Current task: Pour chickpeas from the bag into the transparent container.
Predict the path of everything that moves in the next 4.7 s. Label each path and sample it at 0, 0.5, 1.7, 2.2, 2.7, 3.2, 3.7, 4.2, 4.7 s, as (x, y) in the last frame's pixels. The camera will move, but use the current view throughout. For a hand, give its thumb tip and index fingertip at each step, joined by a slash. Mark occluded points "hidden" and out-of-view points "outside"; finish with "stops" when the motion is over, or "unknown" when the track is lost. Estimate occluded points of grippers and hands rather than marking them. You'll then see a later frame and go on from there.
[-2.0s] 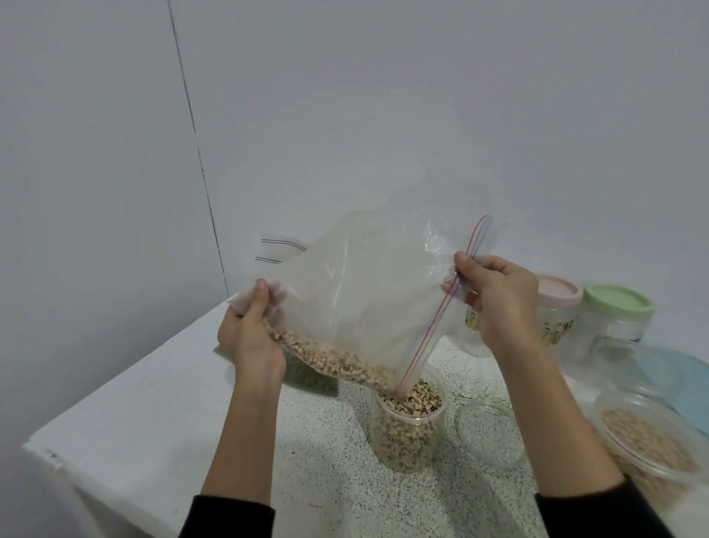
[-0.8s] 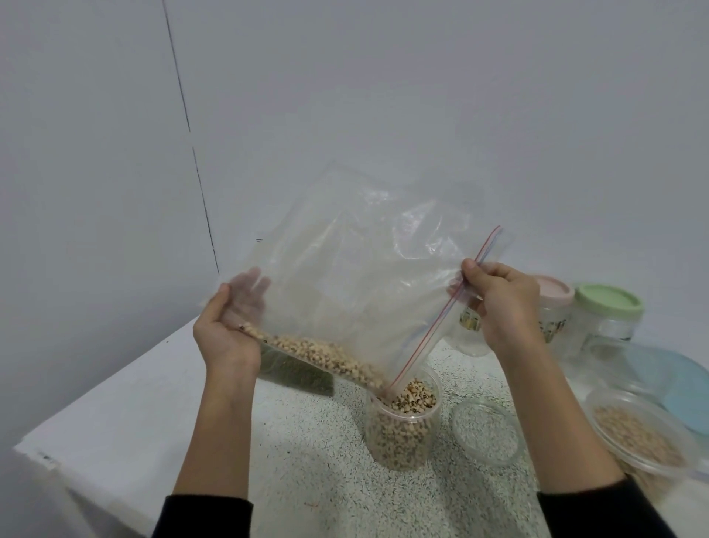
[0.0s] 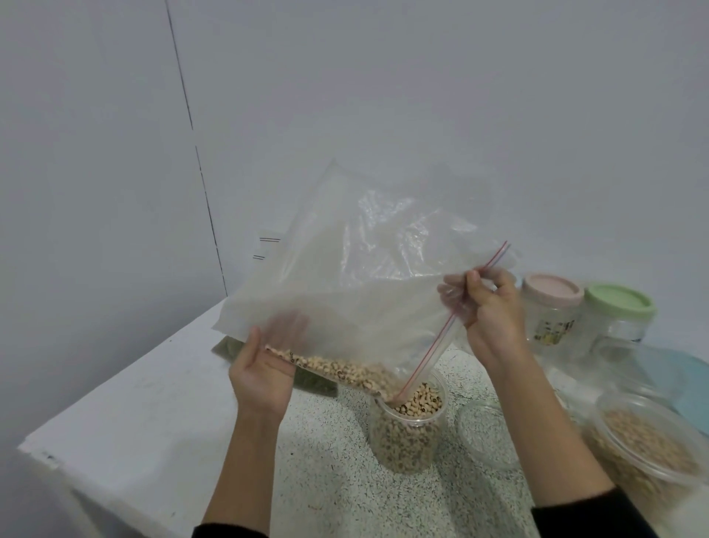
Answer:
clear zip bag of chickpeas: (363, 286) (369, 289) (383, 308) (395, 320) (398, 321) (404, 320) (407, 321) stops
left hand: (269, 321)/(281, 306) (287, 321)/(294, 312) (279, 293)/(311, 294) (329, 325)/(335, 332) (321, 316)/(338, 325) (330, 324)/(359, 323) (342, 322)/(358, 325) (344, 337)/(358, 337) (350, 329)/(364, 338)
right hand: (469, 272)/(472, 271) (478, 271)/(483, 273) (489, 278)/(493, 279) (488, 276)/(493, 277) (491, 281)/(496, 280) (494, 286)/(501, 285) (495, 286)/(502, 284) (497, 289)/(502, 286) (492, 291)/(498, 289)

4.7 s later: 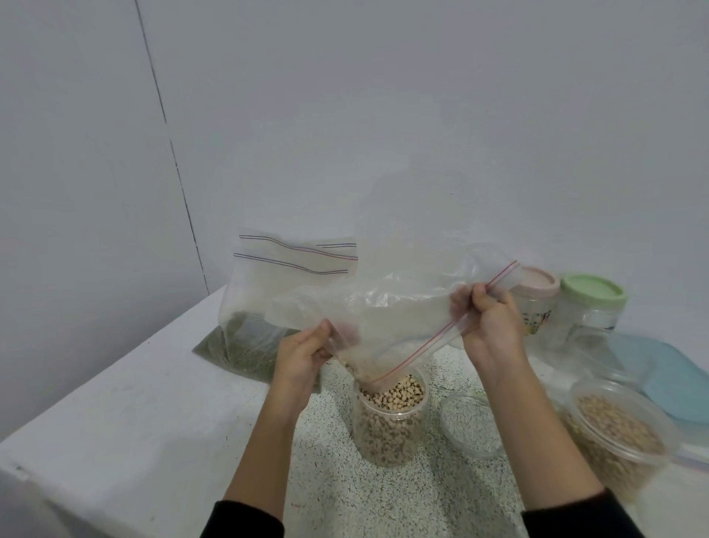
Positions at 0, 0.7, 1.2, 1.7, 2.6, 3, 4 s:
clear zip bag of chickpeas: (390, 316) (399, 317) (408, 312) (408, 310) (397, 289) (436, 241) outside
left hand: (330, 325)/(344, 334) (347, 341)/(361, 340) (360, 349)/(368, 348) (365, 344)/(364, 347) (281, 242)/(318, 244) (345, 202)/(347, 178) outside
right hand: (470, 284)/(475, 281) (477, 287)/(482, 285) (490, 289)/(503, 287) (489, 291)/(499, 287) (501, 245)/(511, 242) (619, 242)/(632, 227) outside

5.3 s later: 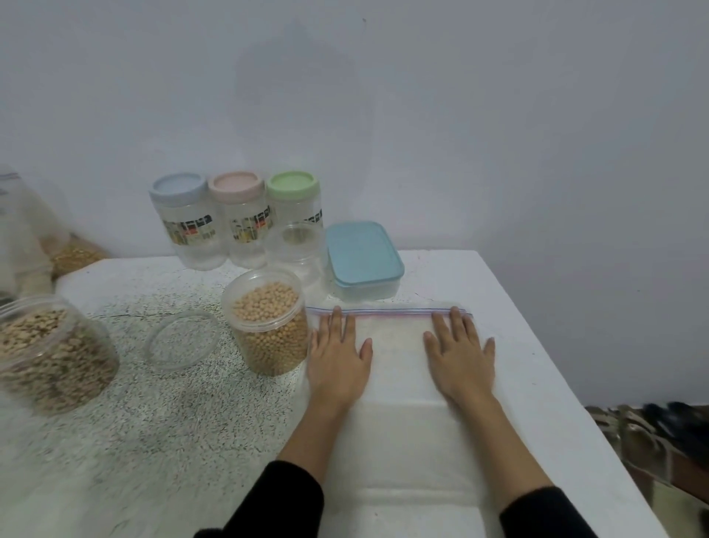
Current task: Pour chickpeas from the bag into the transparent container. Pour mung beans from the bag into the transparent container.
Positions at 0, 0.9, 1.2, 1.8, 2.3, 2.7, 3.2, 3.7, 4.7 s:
clear zip bag of chickpeas: (401, 405) (400, 360) stops
transparent chickpea container: (53, 358) (53, 358) (48, 365) (57, 362) (50, 364) (41, 363) (26, 364) (27, 378) (221, 400)
clear round lid: (182, 341) (182, 341) (177, 340) (17, 323) outside outside outside (13, 347) (223, 371)
left hand: (367, 334)/(347, 307) (27, 256)/outside (11, 368)/(16, 287) (29, 384)/outside (12, 393)/(13, 296) (7, 395)/(13, 299) outside/(21, 308) (20, 400)/(44, 318) (172, 442)/(204, 308)
right hand: (432, 332)/(440, 309) (133, 341)/(137, 301) (147, 376)/(155, 307) outside/(50, 290) outside/(26, 312) outside/(43, 310) outside/(42, 275) outside/(56, 289) (269, 239)/(297, 224)

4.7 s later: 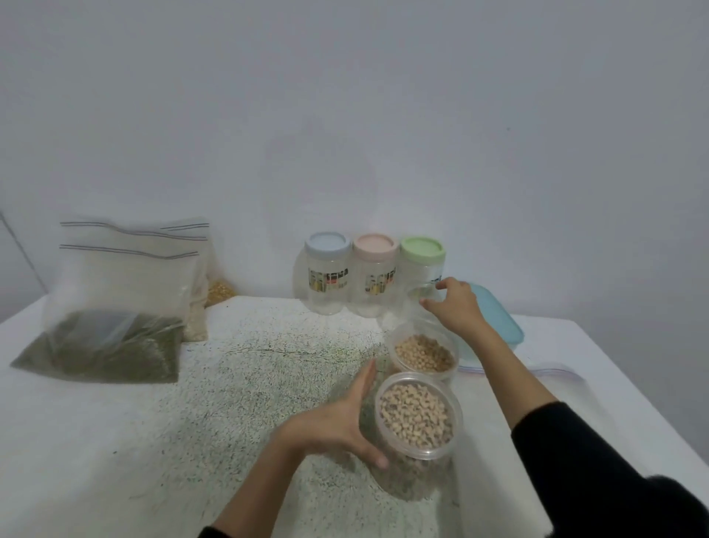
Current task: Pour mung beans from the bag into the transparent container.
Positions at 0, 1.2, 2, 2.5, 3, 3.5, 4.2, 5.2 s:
transparent chickpea container: (413, 441) (401, 407) (401, 407) (401, 407) (401, 407) (401, 407) hidden hidden
clear round lid: (417, 415) (409, 400) (409, 400) (409, 400) (409, 400) (409, 400) hidden hidden
empty transparent container: (421, 315) (244, 369) (243, 389) (241, 393) (238, 387) (226, 396) (243, 391) (243, 391)
clear round lid: (430, 296) (225, 344) (216, 354) (220, 308) (285, 368) (284, 378) hidden (264, 374)
zip bag of green mung beans: (111, 316) (111, 316) (111, 316) (111, 316) (111, 316) (111, 316) (135, 323) (115, 321)
left hand: (390, 475)/(372, 354) (246, 382)/(216, 335) (233, 400)/(211, 341) (232, 401)/(210, 342) (234, 401)/(211, 340) (193, 424)/(165, 346) (111, 263)/(129, 234) (86, 254)/(83, 252)
right hand: (419, 297)/(437, 285) (194, 374)/(243, 310) (231, 351)/(255, 326) (207, 347)/(239, 288) (281, 410)/(264, 340) (279, 405)/(265, 340) (159, 259)/(157, 250) (124, 241)/(121, 234)

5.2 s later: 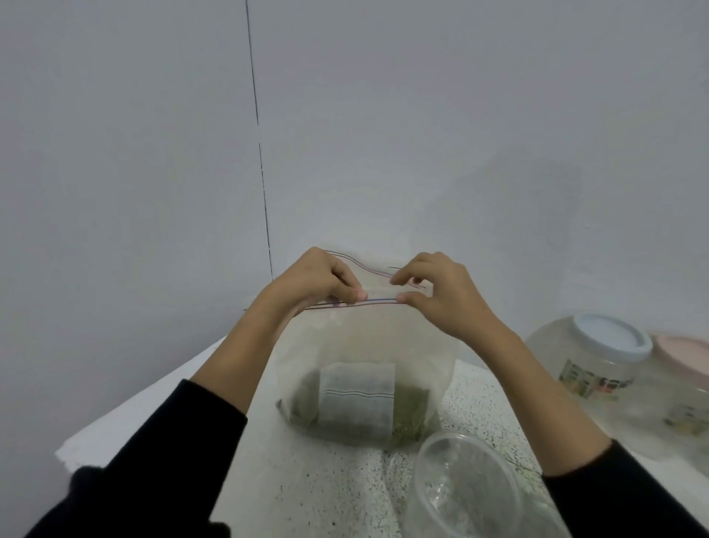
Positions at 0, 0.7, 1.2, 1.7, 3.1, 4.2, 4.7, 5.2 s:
zip bag of green mung beans: (360, 372) (359, 376) (358, 378) (358, 376) (356, 384) (364, 377) (356, 374) (337, 321)
left hand: (362, 299)/(360, 297) (361, 293)/(360, 293) (368, 284)/(364, 295) (365, 283)/(361, 293) (323, 324)/(315, 316) (313, 289)/(308, 294) (313, 284)/(315, 274) (267, 329)/(225, 324)
right hand: (394, 292)/(392, 283) (373, 304)/(377, 302) (387, 306)/(380, 304) (365, 311)/(367, 284) (420, 336)/(441, 323) (344, 325)/(352, 300) (323, 293)/(331, 301) (322, 211)/(327, 225)

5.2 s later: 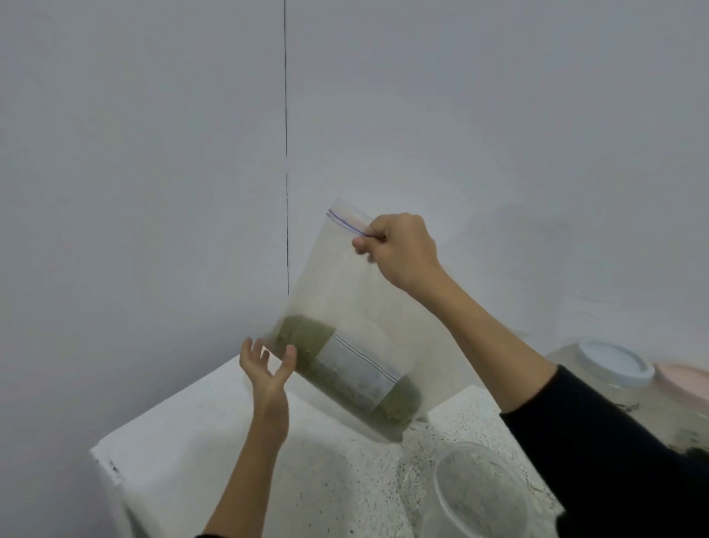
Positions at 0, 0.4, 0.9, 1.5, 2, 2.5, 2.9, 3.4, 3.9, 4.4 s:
zip bag of green mung beans: (366, 333) (356, 328) (356, 330) (356, 347) (353, 348) (358, 357) (357, 357) (363, 358) (362, 361) (364, 354)
left hand: (296, 340)/(255, 335) (282, 368)/(316, 344) (271, 351)/(314, 332) (288, 328)/(292, 323) (275, 316)/(285, 321) (282, 318)/(291, 327) (282, 323)/(290, 322) (290, 327)/(288, 322) (284, 328)/(278, 303) (283, 315)/(284, 311)
right hand: (355, 236)/(357, 249) (345, 210)/(351, 229) (357, 217)/(366, 238) (395, 244)/(398, 266) (407, 258)/(406, 276) (411, 271)/(409, 282) (409, 270)/(409, 281) (415, 272)/(415, 283) (416, 276)/(414, 285) (428, 273)/(426, 281)

